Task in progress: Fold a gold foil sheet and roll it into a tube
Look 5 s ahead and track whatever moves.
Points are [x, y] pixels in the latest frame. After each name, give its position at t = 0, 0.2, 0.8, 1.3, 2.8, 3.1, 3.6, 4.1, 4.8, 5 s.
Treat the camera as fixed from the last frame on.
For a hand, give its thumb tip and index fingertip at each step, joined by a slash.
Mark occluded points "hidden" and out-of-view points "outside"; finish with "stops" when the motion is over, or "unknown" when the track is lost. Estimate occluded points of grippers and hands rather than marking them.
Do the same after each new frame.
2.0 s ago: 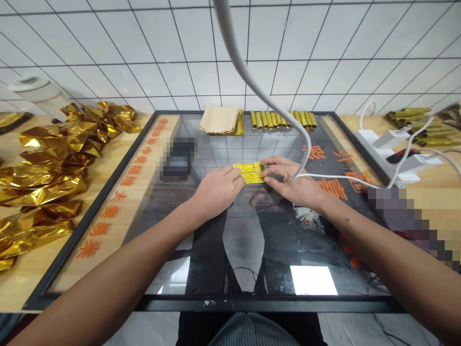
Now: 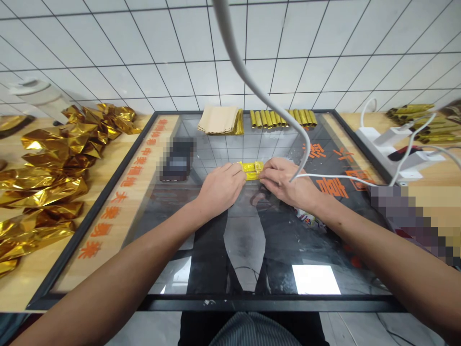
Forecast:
left hand: [244, 180]/[239, 184] [243, 179]/[239, 184] [245, 178]/[241, 184] [243, 177]/[241, 184] [240, 178]/[240, 183] [239, 177]/[239, 183] [234, 182]/[235, 184] [234, 178]/[233, 184] stops

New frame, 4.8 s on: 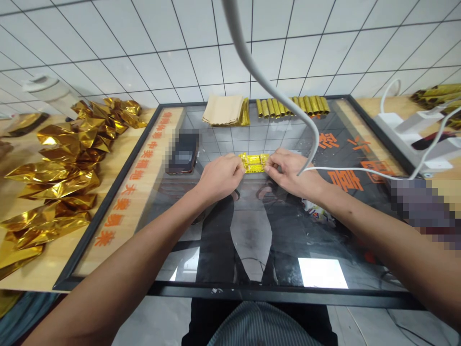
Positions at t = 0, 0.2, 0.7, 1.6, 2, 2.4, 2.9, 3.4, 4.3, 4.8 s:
left hand: [240, 168]/[238, 175] [239, 169]/[238, 175] [238, 170]/[237, 175] [241, 170]/[235, 175] [239, 171]/[238, 171] [235, 171]/[240, 174] [244, 179]/[240, 184] [246, 185]/[241, 189] [252, 188]/[255, 188] [254, 189]/[257, 187]

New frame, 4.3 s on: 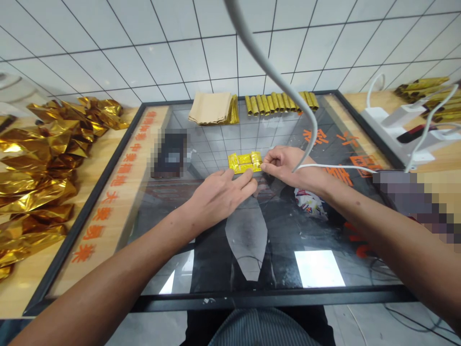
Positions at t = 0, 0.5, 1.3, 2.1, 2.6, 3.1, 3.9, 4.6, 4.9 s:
left hand: [244, 189]/[246, 188] [245, 190]/[249, 187] [245, 189]/[253, 184] [231, 193]/[244, 184] [225, 190]/[238, 183] [226, 191]/[235, 184] [229, 191]/[235, 185] [238, 189]/[239, 177] [235, 189]/[238, 178]
right hand: [263, 166]/[267, 168] [263, 167]/[268, 168] [273, 176]/[260, 173] [274, 178]/[262, 176] [276, 180]/[267, 180] [272, 181]/[268, 179] [273, 181]/[267, 181] [270, 181]/[264, 176] [270, 182]/[262, 173]

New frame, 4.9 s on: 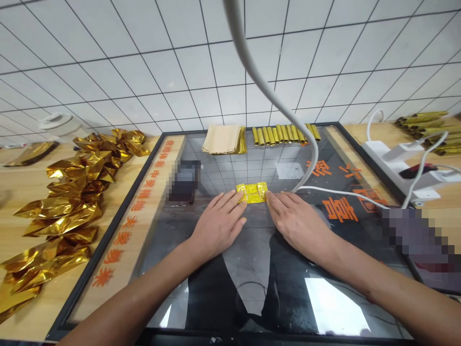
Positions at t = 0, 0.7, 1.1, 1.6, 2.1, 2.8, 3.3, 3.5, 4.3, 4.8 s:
left hand: [244, 218]/[246, 205] [244, 219]/[245, 205] [244, 218]/[247, 206] [244, 221]/[253, 210] [246, 223]/[257, 212] [250, 205]/[246, 209] [246, 201]/[246, 205] [248, 201]/[245, 205] [248, 202]/[244, 205] [243, 202]/[240, 206]
right hand: [277, 212]/[269, 202] [278, 213]/[267, 201] [279, 211]/[268, 201] [290, 209]/[273, 198] [278, 213]/[266, 201] [277, 204]/[275, 207] [271, 200]/[273, 203] [270, 199]/[271, 202] stops

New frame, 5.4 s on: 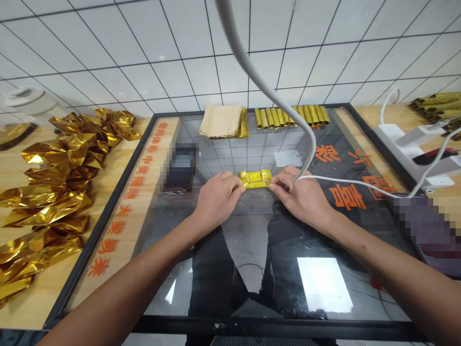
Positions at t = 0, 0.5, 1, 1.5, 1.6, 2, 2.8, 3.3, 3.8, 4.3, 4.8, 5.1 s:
left hand: [240, 186]/[239, 193] [240, 185]/[239, 193] [240, 188]/[239, 196] [239, 189]/[238, 194] [239, 189]/[238, 195] [238, 188]/[238, 193] [248, 203]/[248, 198] [262, 208]/[255, 197] [259, 206]/[251, 196] [258, 205]/[254, 192] [256, 207]/[244, 205] [256, 207]/[242, 207]
right hand: [272, 184]/[273, 189] [271, 183]/[273, 187] [271, 185]/[276, 191] [271, 185]/[277, 190] [271, 185]/[277, 189] [271, 184]/[276, 189] [274, 186]/[271, 186] [274, 200]/[268, 196] [274, 202]/[268, 194] [274, 202]/[264, 190] [284, 203]/[274, 190] [283, 203]/[273, 189]

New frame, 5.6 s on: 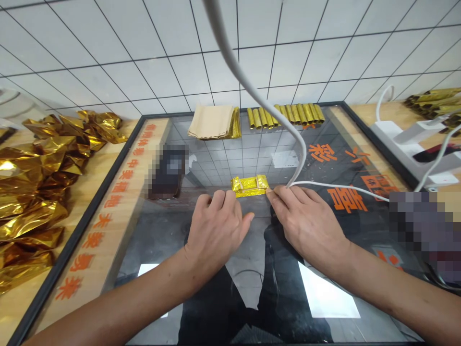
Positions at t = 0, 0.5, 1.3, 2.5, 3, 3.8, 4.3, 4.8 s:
left hand: [250, 213]/[233, 213] [249, 214]/[235, 211] [263, 225]/[256, 209] [234, 196]/[238, 194] [239, 203]/[242, 204] [240, 203]/[241, 209] [238, 201]/[236, 208] [237, 199]/[232, 207]
right hand: [281, 207]/[268, 193] [284, 203]/[270, 196] [273, 207]/[258, 192] [280, 196]/[273, 193] [274, 198]/[270, 199] [267, 199]/[266, 201] [266, 195]/[269, 199] [267, 195]/[270, 198]

